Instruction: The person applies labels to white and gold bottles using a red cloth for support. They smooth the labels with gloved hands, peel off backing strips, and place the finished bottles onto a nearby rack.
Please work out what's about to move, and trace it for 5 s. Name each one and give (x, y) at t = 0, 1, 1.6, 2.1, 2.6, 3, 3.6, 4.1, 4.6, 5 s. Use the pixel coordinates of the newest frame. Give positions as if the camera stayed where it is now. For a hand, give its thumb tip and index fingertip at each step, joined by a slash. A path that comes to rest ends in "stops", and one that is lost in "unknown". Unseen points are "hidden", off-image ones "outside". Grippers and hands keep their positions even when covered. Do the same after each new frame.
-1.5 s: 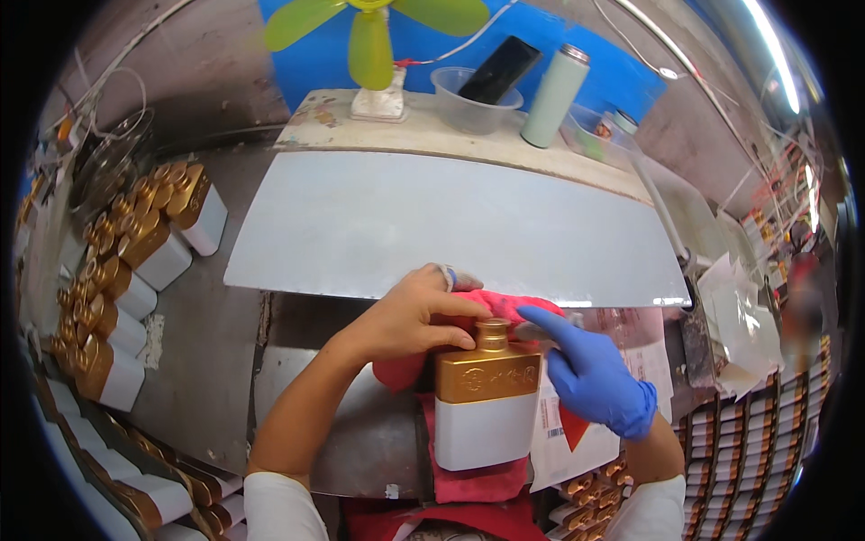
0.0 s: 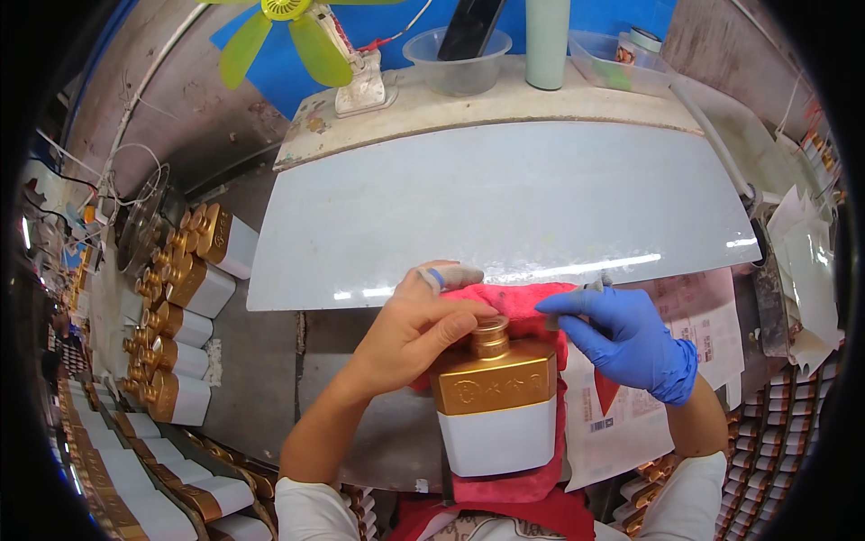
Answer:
red plastic squeegee: (605, 392) (603, 389) (602, 387) (599, 386) (598, 384) (598, 387) hidden hidden (606, 433) (616, 449)
left hand: (484, 344)/(489, 318) (479, 351)/(485, 325) (483, 352)/(487, 328) (480, 346)/(488, 322) (484, 345)/(489, 320) (480, 351)/(488, 322) (484, 423)/(471, 368) (499, 396)/(469, 354) (450, 406)/(444, 387) (527, 432)/(514, 369)
right hand: (564, 325)/(546, 308) (562, 323)/(547, 304) (562, 321)/(548, 302) (565, 319)/(548, 301) (565, 319)/(549, 301) (561, 321)/(545, 303) (531, 415)/(492, 348) (535, 374)/(514, 307) (593, 358)/(573, 301) (608, 373)/(590, 316)

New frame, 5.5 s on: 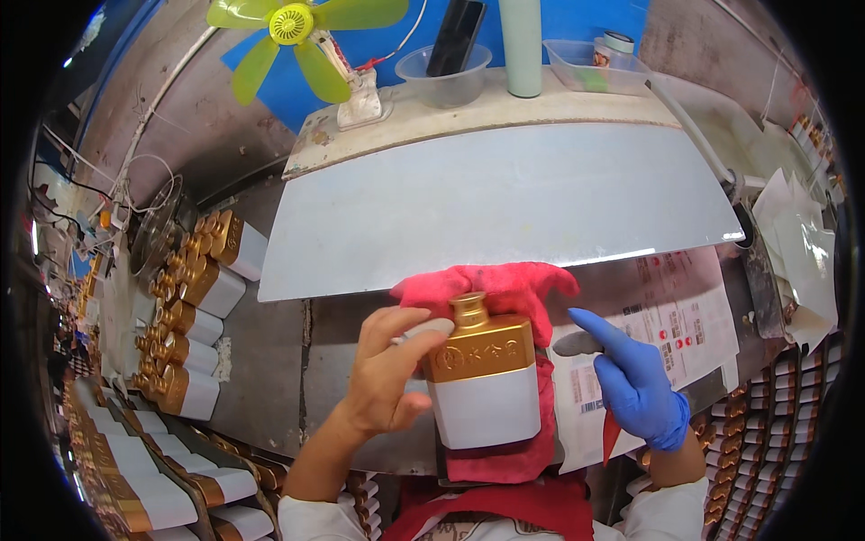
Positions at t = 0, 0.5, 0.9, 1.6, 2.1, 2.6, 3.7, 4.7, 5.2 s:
red plastic squeegee: (611, 433) (607, 456) (648, 447) (725, 350) (735, 316) (693, 428) hidden hidden (539, 444)
clear printed label: hidden hidden hidden hidden hidden (665, 370) (490, 413) (487, 406) (491, 404)
left hand: (439, 403)/(441, 327) (481, 389)/(467, 336) (518, 374)/(506, 313) (361, 383)/(356, 361) (372, 385)/(372, 372) (408, 388)/(402, 369) (485, 418)/(427, 349) (472, 400)/(414, 343) (464, 387)/(416, 338)
right hand: (603, 365)/(577, 311) (600, 391)/(583, 340) (652, 390)/(650, 366) (716, 314)/(725, 309) (722, 289)/(726, 283) (673, 373)/(675, 369) (527, 413)/(539, 405) (512, 396)/(537, 345) (512, 392)/(540, 340)

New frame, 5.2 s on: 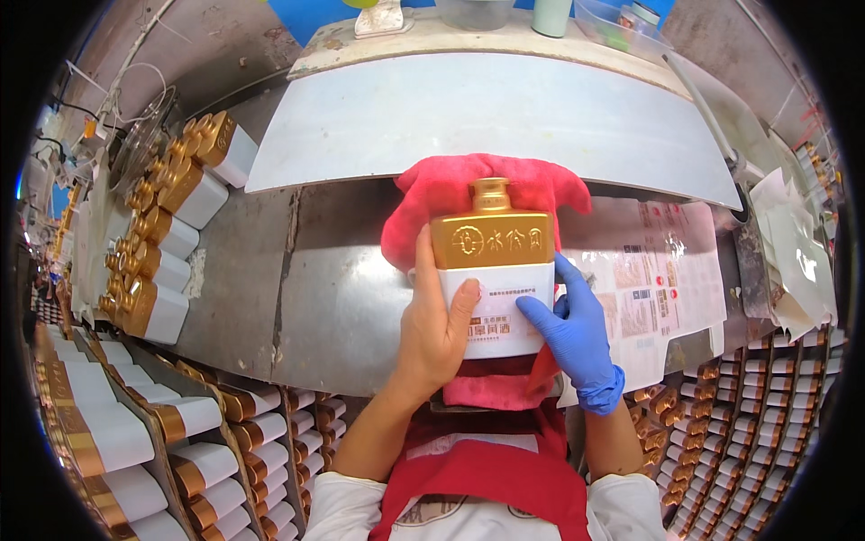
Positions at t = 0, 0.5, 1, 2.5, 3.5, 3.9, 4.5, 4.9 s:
red plastic squeegee: (543, 368) (551, 372) (569, 367) (600, 316) (527, 321) (525, 318) (563, 325) (555, 364)
left hand: (474, 286)/(423, 231) (474, 309)/(420, 237) (442, 300)/(411, 236) (470, 339)/(425, 245) (489, 363)/(436, 266) (493, 361)/(433, 266) (487, 361)/(429, 266) (474, 315)/(498, 278)
right hand: (520, 304)/(548, 256) (519, 318)/(542, 265) (542, 304)/(545, 266) (612, 320)/(594, 279) (536, 345)/(547, 294) (534, 343)/(541, 293) (581, 323)/(586, 288) (527, 320)/(552, 278)

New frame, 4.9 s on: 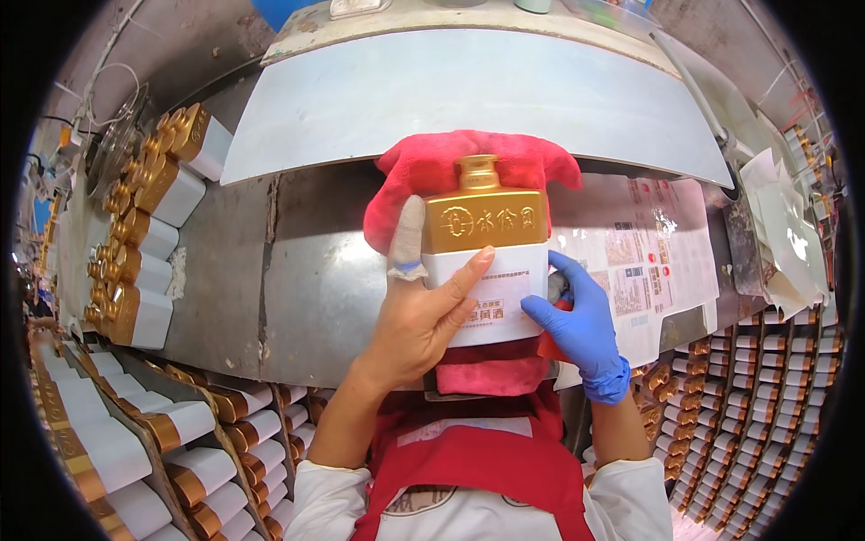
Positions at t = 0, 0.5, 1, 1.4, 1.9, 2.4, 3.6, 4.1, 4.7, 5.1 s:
red plastic squeegee: (551, 346) (550, 345) (554, 342) (553, 344) (557, 345) (562, 343) (585, 318) (503, 311) (468, 290) (489, 283)
left hand: (466, 299)/(491, 260) (464, 312)/(486, 269) (467, 304)/(479, 246) (466, 303)/(469, 238) (497, 313)/(453, 217) (525, 313)/(461, 206) (457, 304)/(440, 225) (450, 306)/(424, 229) (406, 294)/(433, 227) (400, 296)/(424, 234)
right hand: (522, 302)/(545, 257) (515, 309)/(539, 258) (524, 297)/(534, 265) (523, 301)/(534, 261) (524, 300)/(534, 265) (535, 290)/(533, 268) (571, 266)/(551, 266) (505, 322)/(521, 268) (492, 320)/(466, 313) (523, 301)/(510, 302)

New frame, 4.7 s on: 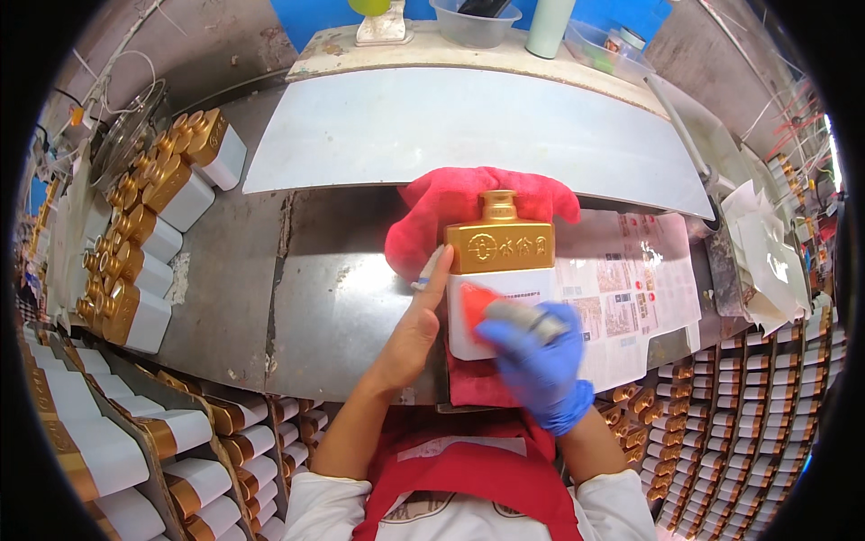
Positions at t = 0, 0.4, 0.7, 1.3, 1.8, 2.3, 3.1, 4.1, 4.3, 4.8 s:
white and gold bottle: (500, 279) (495, 279) (496, 282) (491, 284) (493, 284) (496, 283) (559, 315) (630, 512) (620, 510) (606, 489)
red plastic squeegee: (482, 308) (503, 302) (530, 375) (517, 389) (480, 400) (557, 190) (616, 327) (626, 518) (616, 516) (600, 492)
clear printed label: (503, 314) (500, 317) (502, 319) (496, 323) (499, 322) (502, 322) (555, 356) hidden hidden hidden
left hand: (430, 310)/(448, 253) (424, 312)/(439, 259) (429, 322)/(432, 263) (427, 333)/(417, 265) unknown
right hand: (502, 336)/(483, 328) (531, 318)/(523, 316) (553, 390)/(545, 391) (537, 399)/(529, 392) (508, 411)/(485, 405) (576, 205)/(582, 163) (572, 304)/(569, 293) (644, 511)/(638, 518) (633, 513)/(626, 519) (614, 487)/(607, 493)

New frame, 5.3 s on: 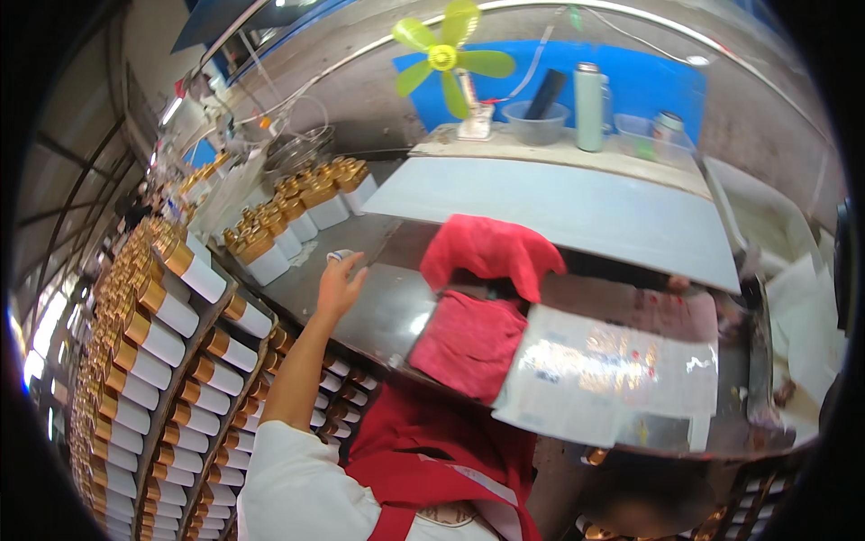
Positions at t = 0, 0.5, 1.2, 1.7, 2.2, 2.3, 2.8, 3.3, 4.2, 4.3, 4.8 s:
white and gold bottle: (262, 257) (269, 260) (323, 269) (467, 300) (483, 308) (480, 309) (467, 311) (465, 310) (471, 309) (479, 310) (473, 293)
red plastic squeegee: hidden hidden (629, 402) (504, 381) (522, 394) (614, 400) (657, 369) (615, 351) (604, 319) (610, 334) hidden
left hand: (366, 273)/(360, 254) (258, 231)/(246, 232) (309, 244)/(300, 251) (474, 231)/(470, 220) (454, 321)/(445, 270) (451, 321)/(441, 270) (442, 320)/(426, 266) (441, 318)/(425, 265) (445, 323)/(434, 265) (447, 327)/(439, 267) (446, 309)/(437, 258)
right hand: (570, 423)/(571, 422) (557, 388)/(562, 388) (627, 369)/(617, 374) (491, 345)/(517, 305) (516, 352)/(538, 330) (599, 361)/(609, 344) (638, 337)/(652, 316) (592, 355)/(605, 340) (581, 288)/(589, 278) (588, 294)/(591, 287) (582, 298)/(583, 295)

